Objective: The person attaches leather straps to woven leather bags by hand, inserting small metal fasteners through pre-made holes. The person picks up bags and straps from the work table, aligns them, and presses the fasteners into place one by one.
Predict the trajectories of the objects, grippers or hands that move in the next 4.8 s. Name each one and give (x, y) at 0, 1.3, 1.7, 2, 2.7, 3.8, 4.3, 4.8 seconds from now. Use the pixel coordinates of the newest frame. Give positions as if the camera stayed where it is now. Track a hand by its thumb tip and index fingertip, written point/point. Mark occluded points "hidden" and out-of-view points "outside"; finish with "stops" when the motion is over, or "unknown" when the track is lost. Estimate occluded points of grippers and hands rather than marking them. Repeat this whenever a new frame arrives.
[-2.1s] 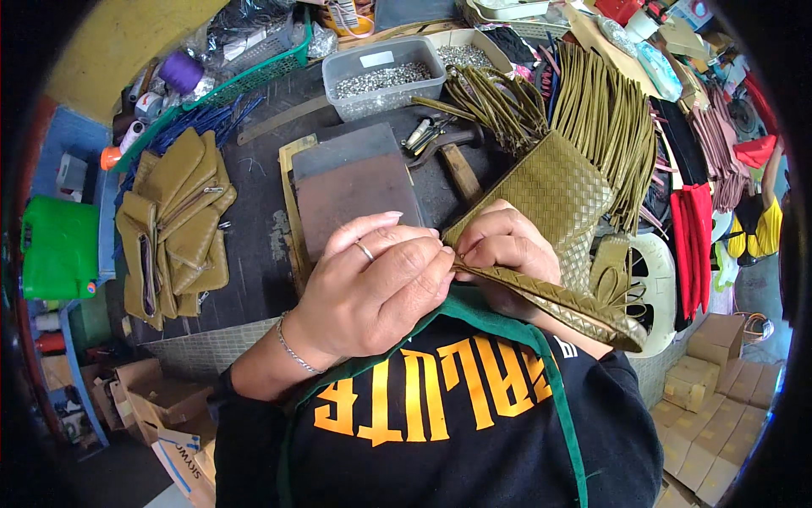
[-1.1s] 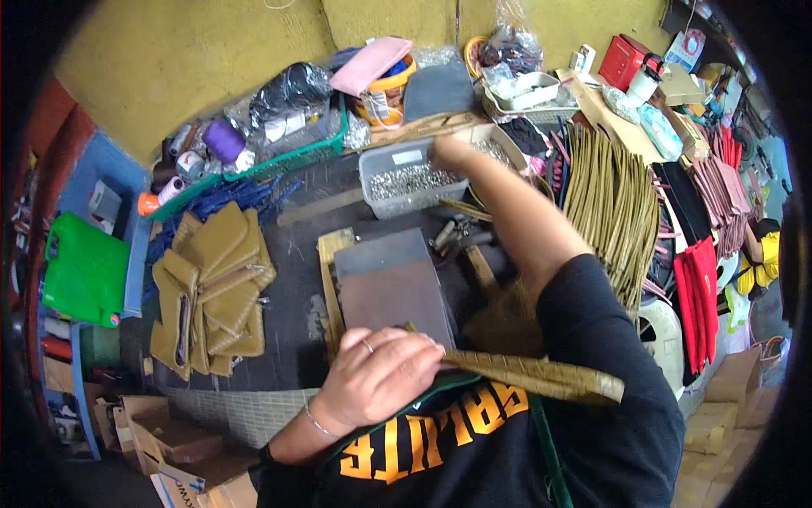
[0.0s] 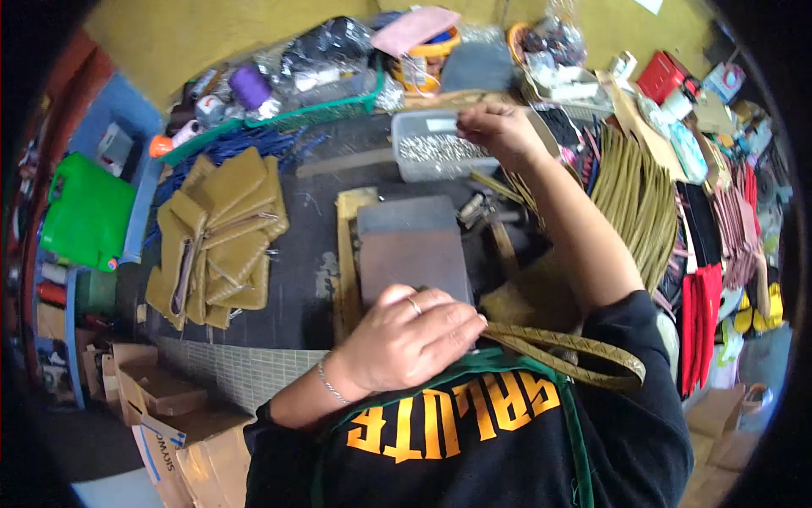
olive leather strap: (565, 353) (555, 403) (592, 315) (553, 283) (724, 290) (535, 176) hidden hidden
olive woven leather bag: hidden hidden (438, 335) (480, 342) (578, 354) (529, 297) (565, 296) (565, 296)
olive woven leather bag: (175, 264) (175, 264) (175, 264) (175, 264) (175, 264) (175, 264) (175, 264) (183, 223)
left hand: (465, 341)/(476, 323) (457, 350)/(469, 335) (487, 353)/(489, 281) (478, 343)/(481, 293) (509, 415)/(541, 351) (460, 288)/(456, 267) (253, 235)/(244, 226) (172, 225)/(168, 227)
right hand: (469, 121)/(465, 119) (488, 363)/(484, 338) (481, 337)/(490, 323) (469, 337)/(477, 321) (701, 306)/(697, 292) (568, 211)/(565, 213) (616, 233)/(626, 217) (627, 253)/(632, 235)

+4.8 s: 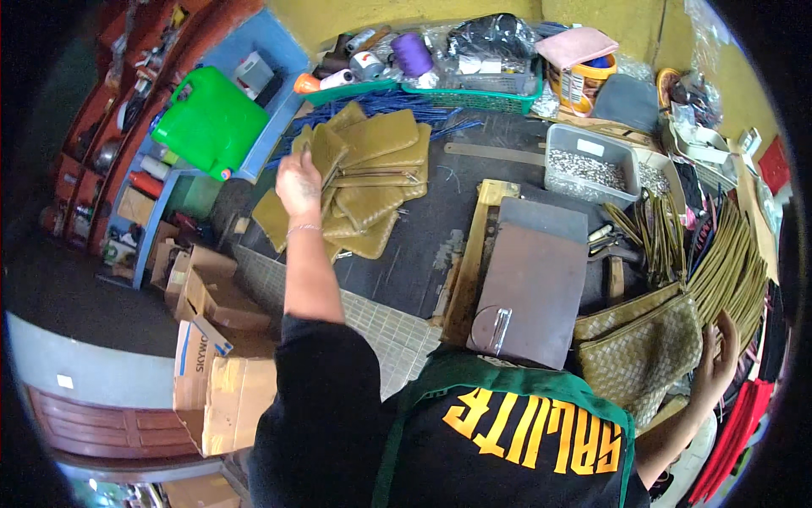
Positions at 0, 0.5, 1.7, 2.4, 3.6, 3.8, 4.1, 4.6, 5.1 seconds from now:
olive woven leather bag: (324, 155) (555, 234) (574, 232) (540, 315) (524, 345) (525, 349) stops
olive leather strap: hidden hidden hidden hidden hidden (751, 300) (694, 297) (707, 304) (649, 293)
left hand: (311, 153)/(305, 154) (589, 124)/(577, 101) (551, 268)/(564, 246) (590, 272)/(588, 255) (586, 310)/(588, 318) (588, 314)/(590, 319) (607, 316)/(606, 308) (602, 298)/(604, 305) (602, 312)/(596, 322)
right hand: (712, 329)/(722, 313) (552, 272)/(583, 224) (615, 250)/(615, 257) (594, 263)/(606, 261) (737, 322)/(736, 323) (719, 316)/(715, 315) (653, 288)/(647, 284) (692, 282)/(669, 283) (662, 276)/(644, 282)

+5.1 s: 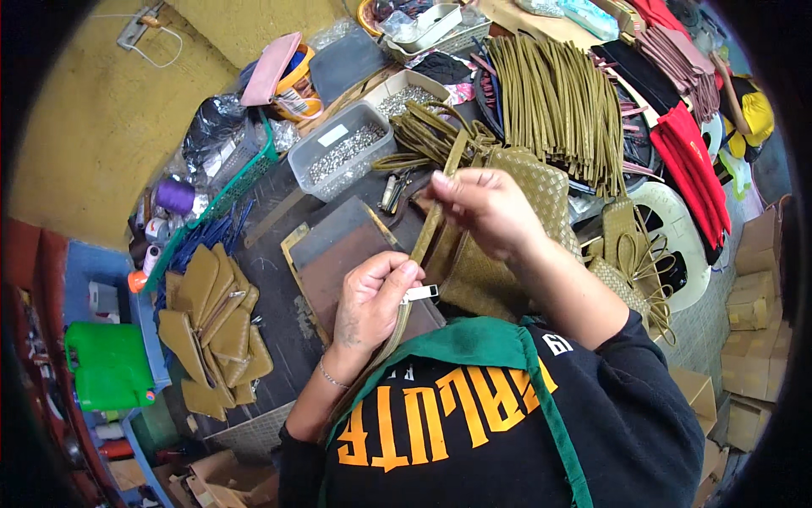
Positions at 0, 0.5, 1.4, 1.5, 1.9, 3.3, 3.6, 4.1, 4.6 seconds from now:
olive woven leather bag: (383, 353) (389, 339) (391, 332) (392, 332) (393, 329) (392, 321) hidden hidden hidden
olive leather strap: (439, 203) (455, 153) (505, 144) (504, 145) (498, 149) (506, 160) (523, 166) stops
left hand: (411, 264)/(420, 273) (411, 266)/(420, 273) (404, 280)/(398, 260) (404, 280)/(398, 260) (418, 276)/(408, 255) (415, 266)/(414, 258) (414, 276)/(416, 269) (409, 279)/(416, 275) (409, 280)/(415, 272)
right hand: (433, 179)/(427, 200) (467, 103)/(461, 111) (554, 89)/(533, 67) (554, 88)/(533, 66) (546, 92)/(531, 74) (534, 122)/(529, 109) (549, 120)/(540, 100) (544, 125)/(533, 102) (542, 126)/(535, 107)

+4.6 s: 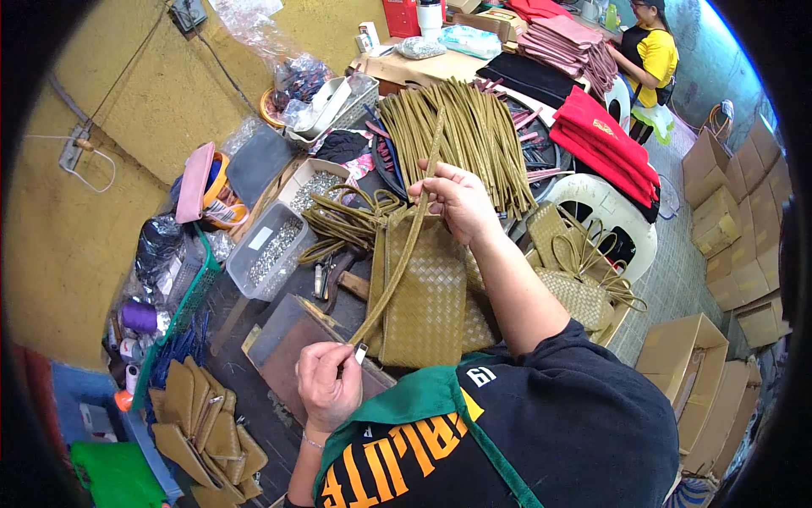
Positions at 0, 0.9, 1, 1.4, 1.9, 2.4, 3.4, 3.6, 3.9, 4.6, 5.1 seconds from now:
olive leather strap: (414, 229) (370, 216) (371, 217) (372, 220) (375, 219) (374, 220) (380, 211) (378, 205) (368, 218) (364, 208) (382, 212)
left hand: (349, 357)/(348, 350) (312, 308)/(305, 298) (313, 308)/(306, 298) (316, 309)/(308, 299) (321, 308)/(313, 300) (322, 310)/(314, 302) (350, 319)/(345, 303) (351, 319)/(338, 292) (352, 314)/(341, 290) (360, 324)/(360, 315) (349, 322)/(343, 302)
right hand: (427, 181)/(418, 164) (404, 161)/(401, 154) (405, 161)/(401, 154) (406, 162)/(402, 154) (410, 160)/(434, 137) (411, 160)/(430, 139) (393, 160)/(388, 156) (393, 151)/(384, 146) (374, 157)/(362, 152) (364, 166)/(370, 147) (378, 154)/(380, 141)

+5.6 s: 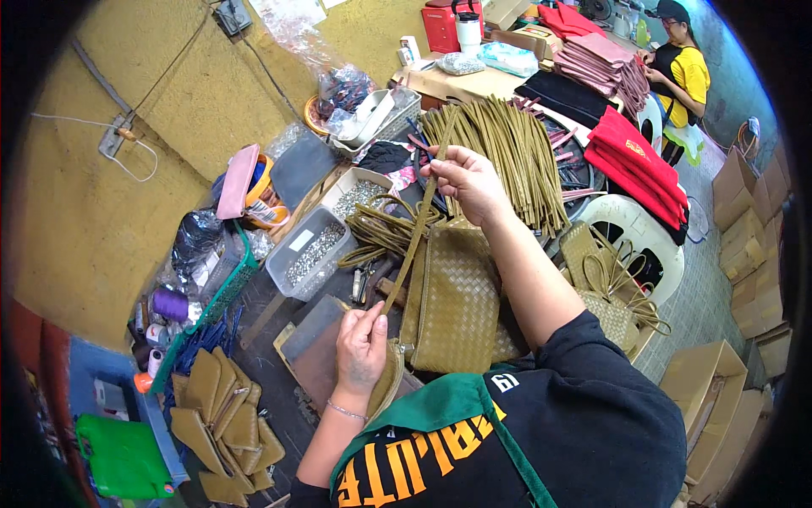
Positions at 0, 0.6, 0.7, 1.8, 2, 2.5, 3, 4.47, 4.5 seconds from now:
olive leather strap: (421, 216) (395, 228) (393, 232) (394, 240) (393, 240) (391, 242) (391, 261) (399, 233) (402, 230)
left hand: (383, 318)/(380, 304) (329, 303)/(327, 293) (325, 304)/(322, 295) (327, 305)/(321, 297) (327, 305)/(321, 296) (325, 305)/(322, 298) (297, 306)/(316, 309) (371, 328)/(373, 332) (374, 331)/(375, 335)
right hand: (434, 162)/(429, 151) (458, 159)/(462, 161) (462, 162)/(464, 162) (480, 162)/(478, 162) (480, 162)/(478, 162) (483, 163)/(482, 162) (489, 200)/(490, 190) (434, 123)/(440, 117) (430, 120)/(436, 106)

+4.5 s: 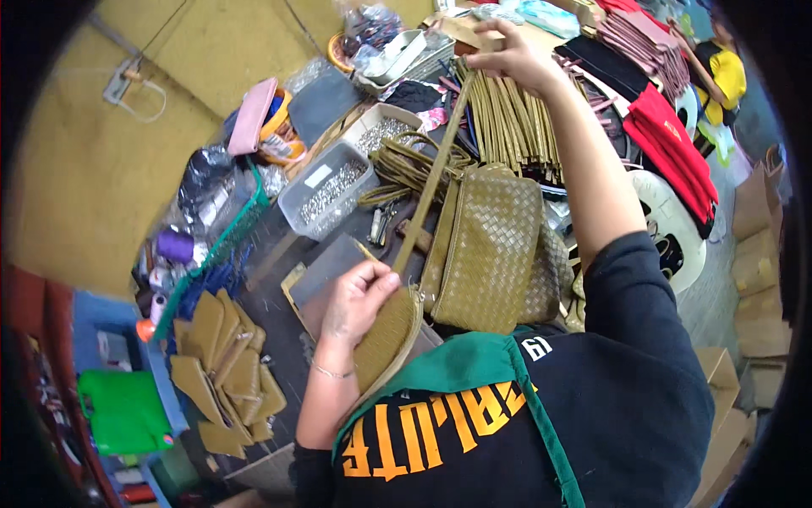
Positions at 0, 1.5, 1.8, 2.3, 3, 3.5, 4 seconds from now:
olive leather strap: (436, 169) (446, 194) (445, 191) (447, 185) (452, 172) (456, 169) (458, 161)
left hand: (396, 276)/(395, 281) (462, 320)/(450, 320) (462, 321)/(449, 320) (461, 320)/(448, 319) (436, 310)/(425, 304) (441, 304)/(422, 284) (428, 288)/(411, 272)
right hand: (474, 60)/(481, 46) (421, 65)/(420, 61) (422, 66)/(423, 62) (424, 68)/(426, 62) (459, 46)/(450, 45) (482, 44)/(470, 41) (498, 47)/(488, 43)

